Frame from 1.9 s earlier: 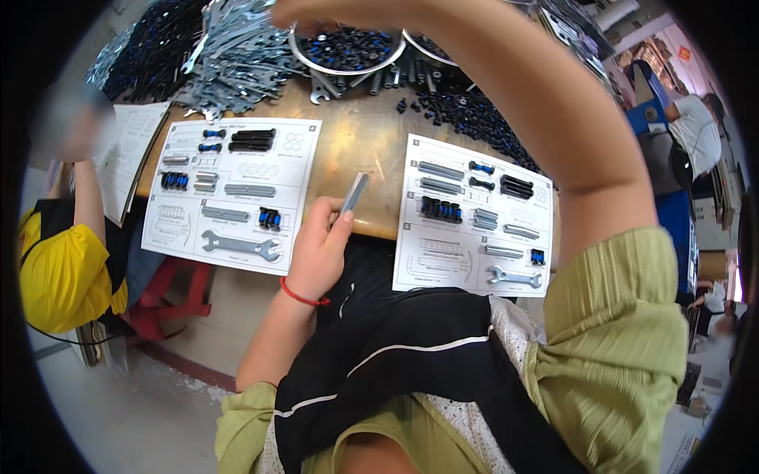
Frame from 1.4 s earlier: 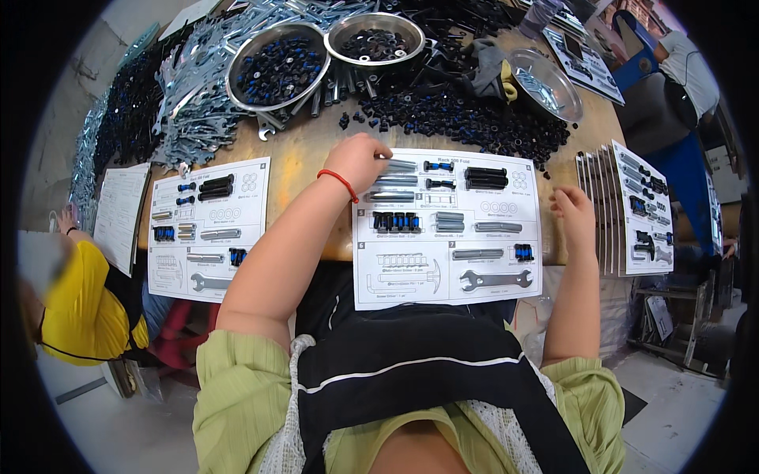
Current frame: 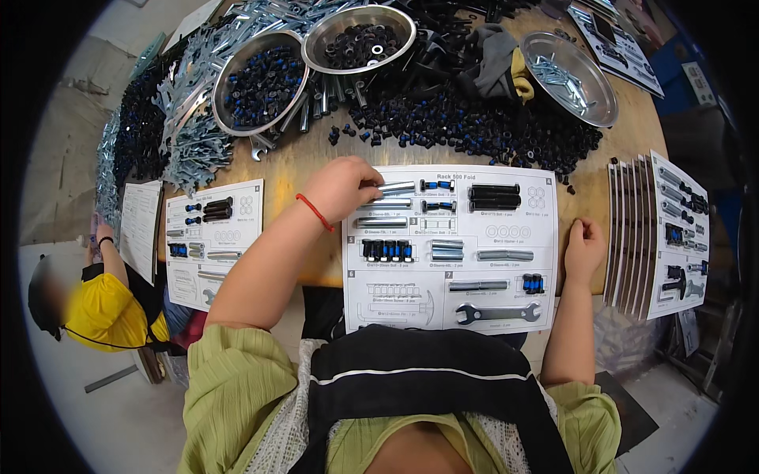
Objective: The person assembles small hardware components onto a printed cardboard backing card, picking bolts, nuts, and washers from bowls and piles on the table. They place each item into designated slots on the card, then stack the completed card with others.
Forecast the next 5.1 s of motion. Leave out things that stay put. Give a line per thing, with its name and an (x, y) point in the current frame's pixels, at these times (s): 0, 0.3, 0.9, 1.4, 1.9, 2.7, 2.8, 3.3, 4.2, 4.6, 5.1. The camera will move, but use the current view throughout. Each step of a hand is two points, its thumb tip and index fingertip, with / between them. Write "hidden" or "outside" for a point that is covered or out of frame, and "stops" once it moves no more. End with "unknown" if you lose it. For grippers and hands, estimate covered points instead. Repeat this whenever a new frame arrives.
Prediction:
black bolt with blue thread: hidden hidden hidden hidden hidden (439, 184) (430, 213) (435, 222) (427, 223) stops
black bolt with blue thread: hidden hidden hidden hidden hidden (450, 193) (457, 212) (446, 223) stops
short black and blue bolt: hidden hidden hidden hidden hidden hidden hidden hidden hidden (494, 153) (527, 195)
left hand: (375, 192)/(375, 185) (376, 187)/(373, 175) (286, 89)/(278, 73) (284, 84)/(275, 82) (293, 74)/(288, 69) (443, 191)/(443, 181) (433, 221)/(429, 211) (432, 225)/(431, 219) (468, 151)/(471, 144) (460, 144)/(458, 138) (482, 146)/(476, 143)
right hand: (578, 220)/(576, 219) (579, 221)/(578, 219) (578, 221)/(577, 219) (578, 220)/(577, 220) (577, 220)/(577, 218) (455, 200)/(456, 189) (457, 218)/(457, 207) (449, 226)/(452, 223) (511, 154)/(509, 144) (498, 153)/(499, 148) (527, 201)/(530, 193)

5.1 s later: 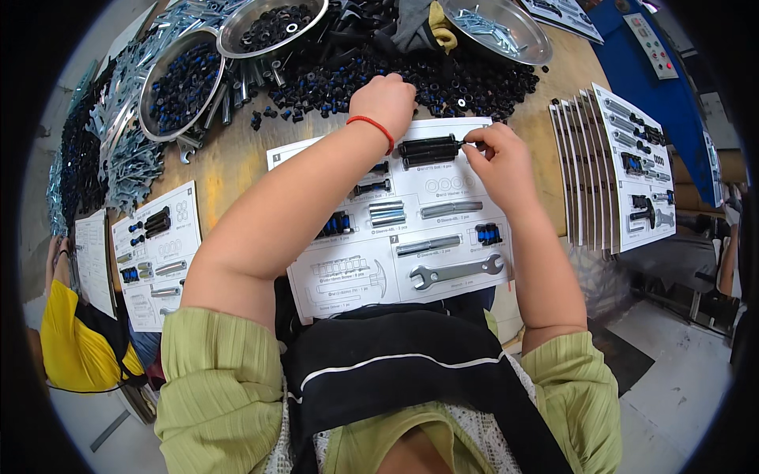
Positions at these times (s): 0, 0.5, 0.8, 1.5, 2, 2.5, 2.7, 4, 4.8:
short black and blue bolt: hidden (325, 200) (324, 267) (332, 270) (326, 268) stops
short black and blue bolt: (465, 143) (347, 261) (331, 263) (340, 266) (339, 263) (335, 268) stops
short black and blue bolt: hidden hidden hidden hidden hidden hidden hidden (399, 115) (348, 244)
short black and blue bolt: hidden hidden hidden hidden hidden hidden hidden (436, 114) (365, 253)
left hand: (412, 104)/(405, 103) (322, 201)/(319, 197) (319, 263)/(319, 258) (335, 277)/(327, 264) (329, 275)/(321, 250) (332, 155)/(331, 143) (395, 116)/(378, 114) (393, 116)/(380, 114) (343, 236)/(343, 231)
right hand: (466, 150)/(468, 142) (359, 264)/(359, 257) (350, 268)/(346, 268) (350, 273)/(339, 256) (348, 273)/(339, 253) (440, 120)/(439, 111) (434, 107)/(440, 102) (445, 117)/(436, 111) (371, 259)/(377, 251)

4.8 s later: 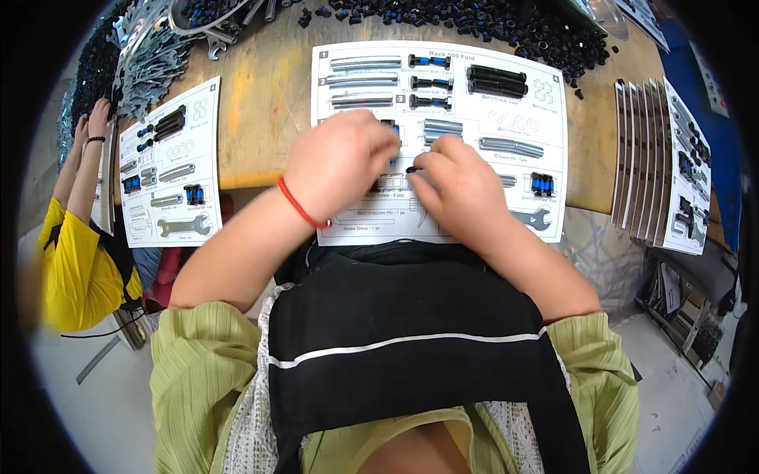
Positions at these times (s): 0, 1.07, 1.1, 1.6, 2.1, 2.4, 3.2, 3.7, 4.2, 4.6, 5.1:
short black and blue bolt: (394, 158) (393, 183) (392, 184) (382, 184) stops
short black and blue bolt: (413, 171) (407, 182) (407, 182) (395, 184) stops
black T-handle pin: hidden hidden hidden hidden hidden outside (396, 211) (396, 206) stops
silver hex key: hidden hidden hidden hidden hidden hidden hidden hidden hidden outside (478, 56)
left hand: (387, 149)/(389, 144) (393, 193)/(392, 170) (394, 193)/(392, 169) (335, 166)/(315, 123) (308, 136)/(300, 121) (307, 135)/(302, 123) (354, 216)/(349, 197) (352, 219)/(340, 196) (319, 132)/(311, 120) (319, 131)/(315, 125) (319, 122)/(317, 117)
right hand: (414, 181)/(423, 173) (417, 191)/(408, 169) (417, 192)/(408, 170) (422, 193)/(422, 151) outside outside (420, 226)/(420, 202) (428, 211)/(430, 187) outside outside (354, 230)/(350, 226)

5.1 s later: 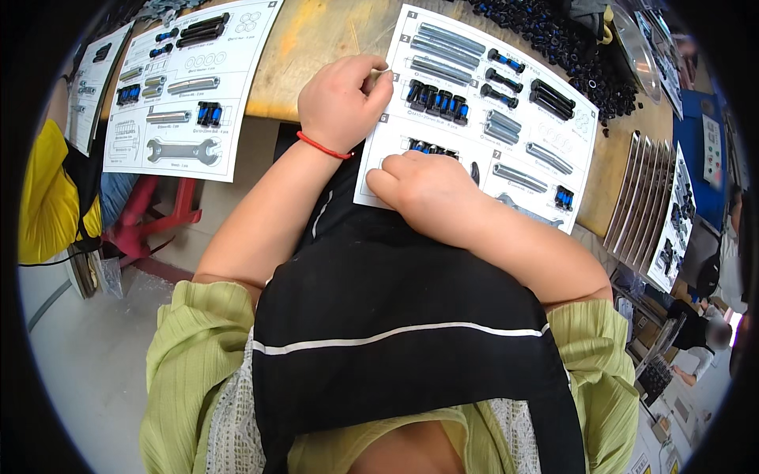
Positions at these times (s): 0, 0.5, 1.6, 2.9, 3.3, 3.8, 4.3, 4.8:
silver hex key: (554, 75) (393, 187) hidden hidden hidden hidden (403, 193) (403, 193)
left hand: (387, 76)/(384, 71) (381, 80)/(378, 75) (586, 147)/(585, 134) (597, 141)/(591, 138) (586, 152)/(594, 133) (584, 154)/(586, 145) (578, 94)/(585, 87) (590, 132)/(587, 127)
right hand: (394, 195)/(392, 190) (421, 201)/(425, 202) (595, 139)/(604, 130) (610, 145)/(607, 142) (597, 163)/(605, 147) (591, 166)/(598, 156) (591, 162)/(598, 154) (591, 157)/(600, 153)

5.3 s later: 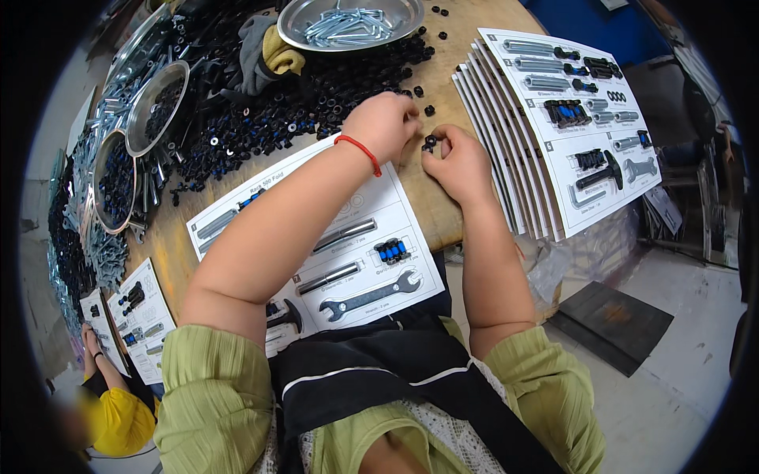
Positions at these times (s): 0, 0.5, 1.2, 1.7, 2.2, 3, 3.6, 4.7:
pair of black nuts: (429, 143) (431, 143) (427, 144) (358, 158) (350, 162) stops
pair of black nuts: hidden hidden (417, 143) (352, 157) (341, 167) stops
three black washers: hidden hidden hidden hidden hidden hidden (155, 126) (333, 209)
left hand: (413, 125)/(411, 115) (403, 123)/(405, 118) (407, 145)/(401, 126) (353, 167)/(347, 152) (253, 226)/(229, 198) (222, 291)/(210, 285) (219, 293)/(209, 286) (355, 261)/(330, 214)
right hand: (425, 153)/(437, 137) (425, 154)/(436, 137) (427, 151)/(438, 133) (375, 165)/(372, 141) (386, 155)/(387, 130) (194, 91)/(193, 84) (166, 120)/(166, 111) (358, 232)/(349, 207)

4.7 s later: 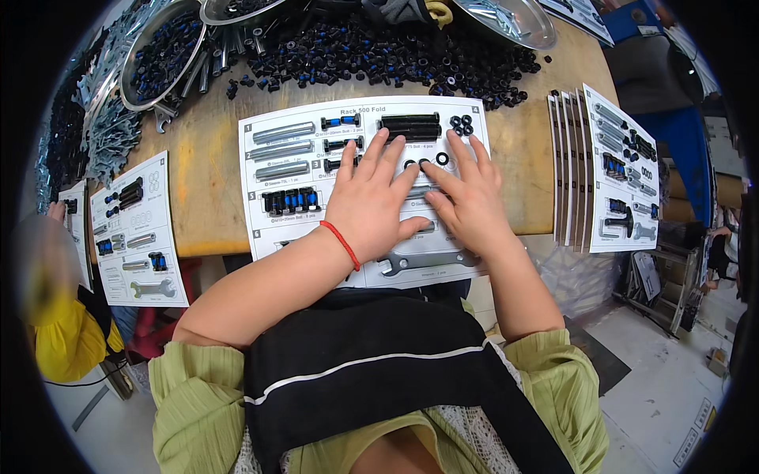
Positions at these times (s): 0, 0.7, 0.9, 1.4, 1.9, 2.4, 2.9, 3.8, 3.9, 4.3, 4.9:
printed cardboard backing card: (370, 192) (370, 192) (370, 192) (370, 192) (370, 192) (370, 192) (370, 195) (377, 196) (380, 195) (419, 177) (438, 171)
black washer: hidden hidden hidden (401, 34) (474, 162) (463, 165) (464, 177) stops
left hand: (424, 221)/(414, 167) (326, 42)/(319, 15) (256, 6)/(249, 2) (385, 30)/(378, 30) (433, 140)/(418, 116) (229, 210)/(212, 183) (236, 195)/(250, 184) (240, 185)/(259, 164) (246, 178)/(265, 158) (296, 157)/(315, 137) (325, 158)/(338, 138)
right hand: (433, 194)/(432, 167) (498, 173)/(500, 158) (509, 166)/(508, 164) (493, 148)/(501, 130) (465, 175)/(468, 160) (462, 173)/(463, 158) (493, 211)/(497, 184) (533, 206)/(535, 181) (532, 206)/(537, 183) (561, 212)/(573, 195) (579, 203)/(579, 191)

